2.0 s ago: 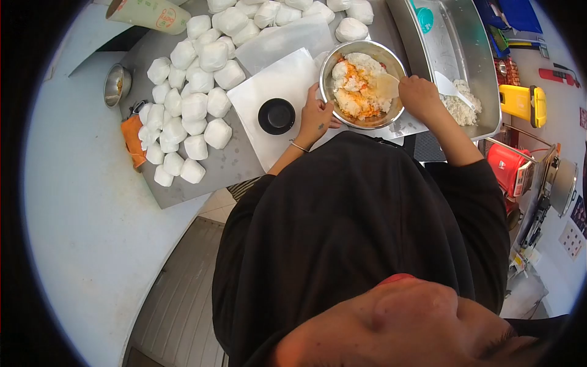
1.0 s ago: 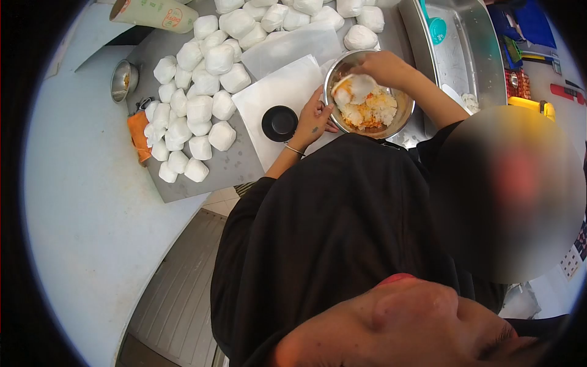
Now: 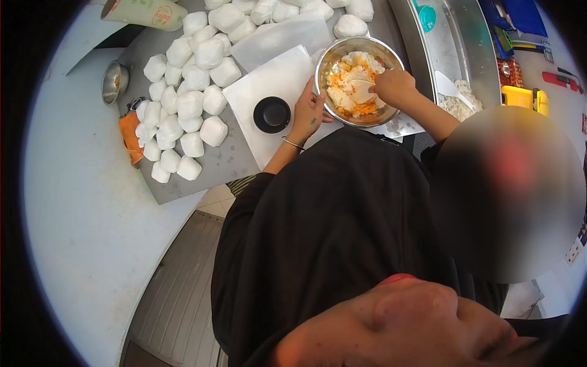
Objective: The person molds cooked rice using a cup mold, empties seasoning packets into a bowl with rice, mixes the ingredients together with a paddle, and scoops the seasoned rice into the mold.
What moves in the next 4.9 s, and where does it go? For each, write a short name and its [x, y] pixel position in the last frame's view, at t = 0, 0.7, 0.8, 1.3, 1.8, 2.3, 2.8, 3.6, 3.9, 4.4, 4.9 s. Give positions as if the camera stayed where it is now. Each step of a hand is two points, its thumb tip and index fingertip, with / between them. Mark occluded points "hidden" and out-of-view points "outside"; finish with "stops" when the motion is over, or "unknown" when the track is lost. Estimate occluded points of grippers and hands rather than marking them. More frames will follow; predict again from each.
white plastic rice paddle: [365, 90] [383, 61] [393, 81] [358, 97] [354, 99] [368, 83] [370, 52] [368, 70] [369, 102] [369, 96] [385, 95]
right hand: [372, 92]/[386, 88] [397, 72]/[399, 74] [405, 87]/[407, 88] [366, 120]/[369, 112] [366, 102]/[378, 105] [376, 85]/[387, 80] [386, 56]/[382, 53] [398, 88]/[380, 70] [390, 121]/[380, 113] [384, 96]/[382, 96] [402, 95]/[396, 91]

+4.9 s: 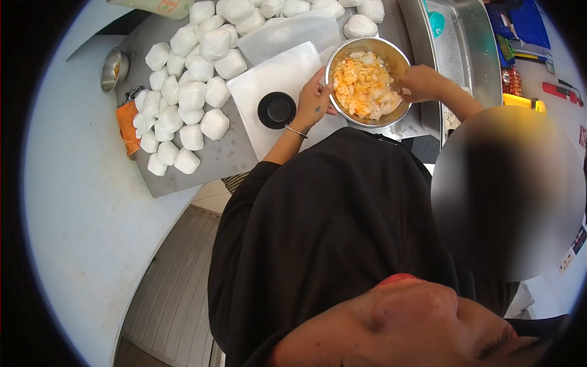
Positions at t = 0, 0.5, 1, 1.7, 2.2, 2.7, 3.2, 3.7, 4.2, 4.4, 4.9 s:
white plastic rice paddle: [392, 97] [375, 88] [374, 84] [382, 105] [366, 85] [377, 89] [368, 98] [391, 62] [368, 74] [382, 88] [373, 89]
left hand: [331, 86]/[324, 69] [332, 85]/[326, 70] [332, 85]/[325, 69] [333, 88]/[327, 84] [344, 100]/[338, 97] [341, 98]/[335, 97] [339, 99]/[334, 98] [338, 97]/[325, 73] stops
right hand: [409, 98]/[403, 93] [392, 88]/[397, 93] [384, 107]/[379, 98] [396, 109]/[393, 105] [378, 92]/[377, 103] [386, 103]/[385, 98] [380, 113]/[376, 104] [404, 68]/[408, 68] [396, 80]/[384, 75] [411, 98]/[400, 89] [386, 102]/[381, 101]

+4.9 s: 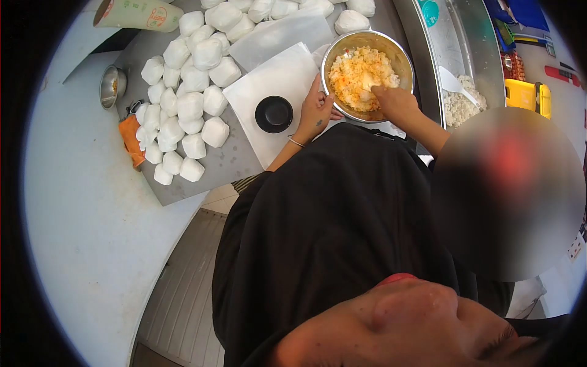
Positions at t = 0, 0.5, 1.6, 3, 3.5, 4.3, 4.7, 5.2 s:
white plastic rice paddle: [370, 85] [398, 81] [366, 96] [362, 86] [380, 78] [340, 74] [382, 78] [372, 77]
left hand: [333, 96]/[320, 73] [332, 96]/[320, 74] [335, 98]/[321, 77] [330, 98]/[321, 77] [331, 97]/[321, 76] [330, 88]/[324, 84] stops
right hand: [384, 98]/[379, 97] [410, 81]/[408, 73] [379, 104]/[392, 109] [376, 98]/[386, 101] [395, 95]/[396, 95] [348, 85]/[354, 93] [394, 81]/[393, 102] [390, 88]/[389, 89]

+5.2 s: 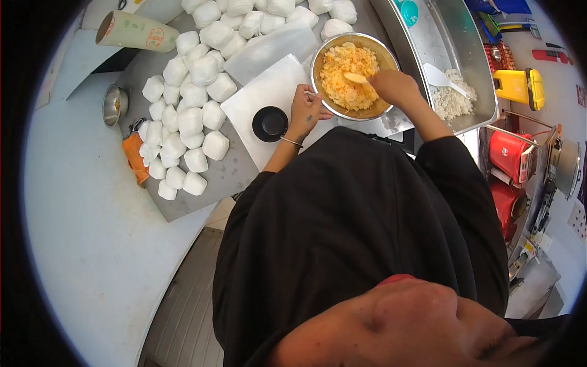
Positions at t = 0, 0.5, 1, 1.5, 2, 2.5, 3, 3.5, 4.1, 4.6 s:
white plastic rice paddle: [359, 79] [380, 80] [365, 63] [357, 87] [358, 96] [375, 62] [363, 90] [358, 66] [353, 98] [361, 101]
right hand: [377, 87]/[377, 89] [396, 84]/[397, 84] [370, 53]/[370, 49] [388, 100]/[375, 90] [378, 111]/[378, 109] [389, 62]/[389, 59] [363, 106]/[366, 101] [376, 78]/[381, 75] [362, 104]/[374, 107] [364, 106]/[379, 107]

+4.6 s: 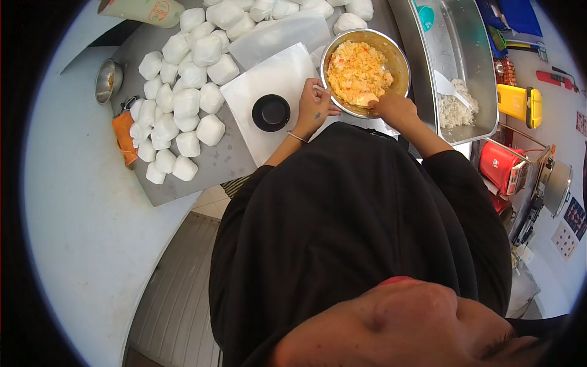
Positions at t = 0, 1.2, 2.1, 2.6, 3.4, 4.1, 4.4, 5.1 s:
white plastic rice paddle: [368, 100] [364, 83] [387, 87] [355, 88] [374, 74] [354, 64] [374, 78] [389, 61]
left hand: [330, 90]/[323, 85] [329, 90]/[318, 72] stops
right hand: [370, 105]/[384, 108] [394, 103]/[376, 82] [399, 82]/[401, 80] [365, 87]/[368, 98] [396, 74]/[394, 74] [380, 68]/[369, 62] [403, 86]/[392, 72] [400, 56]/[399, 52]

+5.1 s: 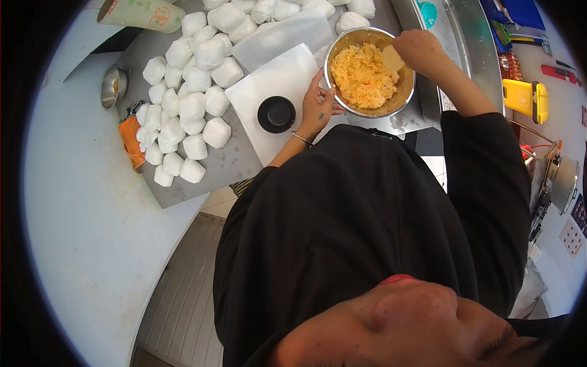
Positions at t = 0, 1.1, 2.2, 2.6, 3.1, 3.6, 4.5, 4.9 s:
white plastic rice paddle: [393, 60] [389, 61] [389, 72] [391, 81] [391, 81] [391, 81] hidden hidden
black cup mold: [276, 115] [276, 115] [276, 115] [283, 112] [473, 147] [468, 188] hidden hidden
left hand: [333, 90]/[323, 72] [335, 90]/[322, 72] [277, 130]/[248, 102] [301, 131]/[271, 103] [462, 167]/[476, 135] [394, 223]/[391, 209] [394, 315]/[393, 311] [396, 324]/[394, 319]
right hand: [404, 55]/[402, 50] [403, 65]/[412, 81] [405, 92]/[407, 78] [436, 195]/[442, 184] [324, 265]/[322, 265] [377, 347]/[386, 340] [311, 314]/[311, 310] [309, 330]/[308, 326]

